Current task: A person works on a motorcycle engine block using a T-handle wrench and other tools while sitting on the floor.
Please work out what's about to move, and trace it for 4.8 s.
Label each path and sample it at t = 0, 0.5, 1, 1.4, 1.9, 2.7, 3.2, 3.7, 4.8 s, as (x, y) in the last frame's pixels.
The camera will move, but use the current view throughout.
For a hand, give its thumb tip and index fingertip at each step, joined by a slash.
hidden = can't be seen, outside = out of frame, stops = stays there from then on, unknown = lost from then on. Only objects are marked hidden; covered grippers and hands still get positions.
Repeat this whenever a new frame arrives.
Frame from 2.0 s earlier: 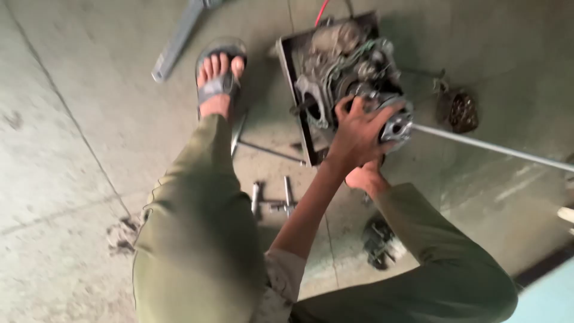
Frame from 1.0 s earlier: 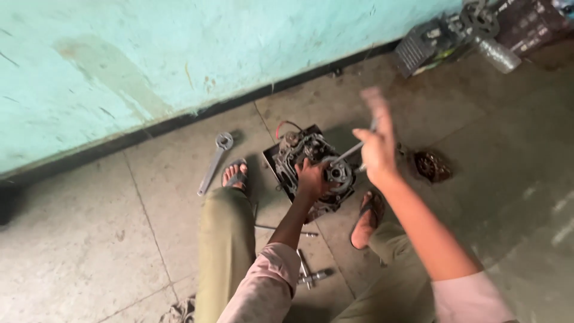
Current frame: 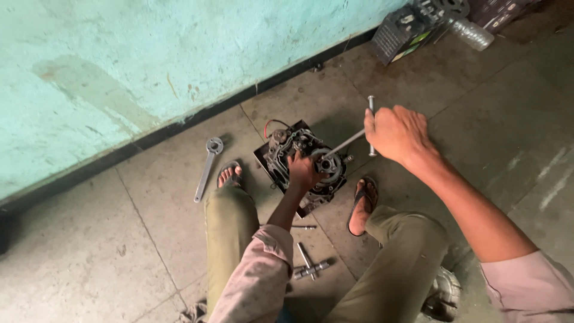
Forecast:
long steel T-handle socket wrench: (349, 141) (343, 145) (340, 138) (346, 143) (344, 142) (337, 131) (346, 128) (349, 137) (333, 135)
left hand: (328, 177)/(321, 154) (327, 180)/(321, 155) (326, 177)/(320, 155) (326, 180)/(319, 157) (327, 179)/(321, 156) (329, 174)/(321, 151) (332, 171)/(323, 148) (330, 173)/(317, 139) (328, 171)/(320, 144)
right hand: (369, 114)/(385, 129) (351, 128)/(358, 130) (351, 119)/(333, 97) (361, 114)/(368, 115) (345, 118)/(353, 114) (344, 117)/(363, 112) (352, 111)/(346, 75) (365, 124)/(352, 107) (351, 105)/(342, 106)

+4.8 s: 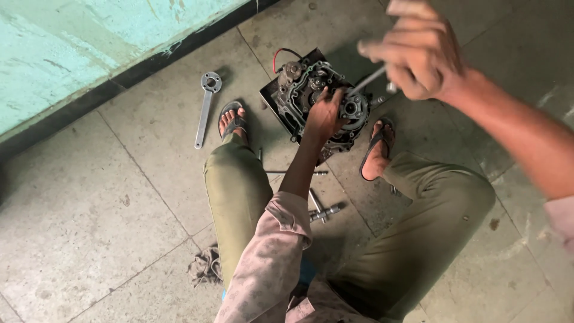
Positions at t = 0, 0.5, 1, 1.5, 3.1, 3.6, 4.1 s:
long steel T-handle socket wrench: (370, 79) (386, 70) (383, 89) (372, 77) (395, 57) (410, 38) (402, 52)
left hand: (348, 121)/(341, 88) (347, 120)/(345, 91) (345, 124)/(345, 96) (343, 124)/(340, 95) (375, 85)/(378, 80) (381, 72)/(380, 68) (381, 75)/(383, 71)
right hand: (398, 35)/(386, 36) (400, 9)/(419, 25) (395, 56)/(398, 55) (383, 56)/(410, 42) (409, 33)/(416, 32) (431, 41)/(442, 17) unknown

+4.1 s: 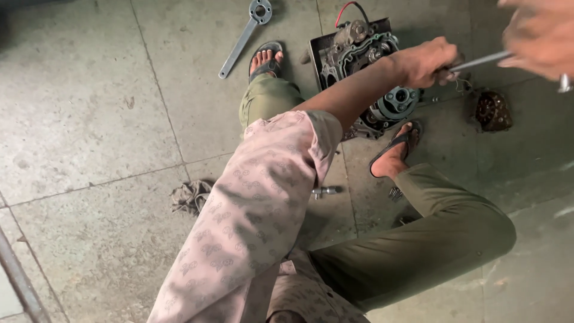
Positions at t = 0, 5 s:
left hand: (444, 77)/(449, 73) (401, 101)/(393, 72)

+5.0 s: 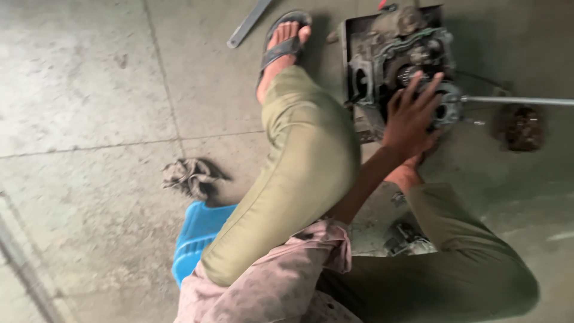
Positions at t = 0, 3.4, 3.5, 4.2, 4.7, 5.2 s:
long steel T-handle socket wrench: hidden hidden hidden (552, 92) outside (553, 171)
left hand: (440, 130)/(441, 97) (439, 105)/(445, 78) (444, 106)/(448, 79) (434, 102)/(447, 88) (430, 109)/(442, 80) (421, 98)/(433, 84)

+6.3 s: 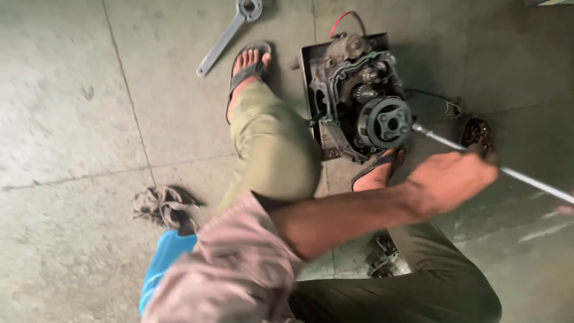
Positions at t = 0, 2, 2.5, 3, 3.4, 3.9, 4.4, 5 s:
long steel T-handle socket wrench: hidden (518, 143) (523, 143) (484, 141) (508, 126) (502, 150) (488, 151) (488, 148)
left hand: (477, 181)/(482, 176) (409, 140)/(409, 126) (409, 140)/(410, 131) (409, 131)/(406, 128) (406, 139)/(407, 123) (408, 141)/(408, 127) (404, 146)/(406, 131) (402, 127)/(398, 126)

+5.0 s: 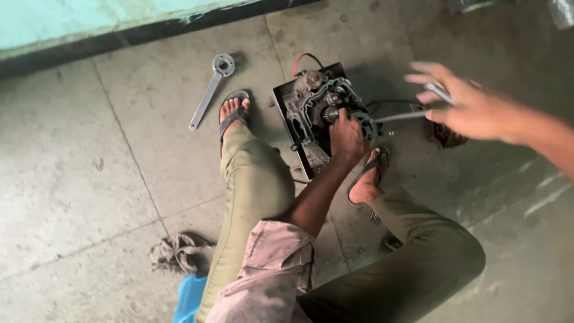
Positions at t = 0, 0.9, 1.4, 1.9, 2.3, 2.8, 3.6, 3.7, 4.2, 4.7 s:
long steel T-handle socket wrench: (408, 116) (420, 124) (425, 118) (437, 129) (423, 109) (421, 120) (418, 122) (417, 125) (412, 131) (416, 122)
left hand: (356, 122)/(353, 122) (353, 131)/(350, 131) (352, 128)/(348, 128) (349, 128)/(347, 124) (348, 129)/(345, 128) (363, 147)/(351, 126) (351, 132)/(349, 128) (357, 138)/(349, 129) (352, 129)/(349, 129) (351, 123)/(345, 122)
right hand: (440, 113)/(423, 68) (441, 159)/(443, 122) (434, 101)/(411, 83) (460, 137)/(440, 101) (449, 92)/(471, 81) (471, 122)/(460, 117) (467, 122)/(450, 113) (475, 123)/(449, 114) (439, 139)/(426, 132) (436, 117)/(433, 73)

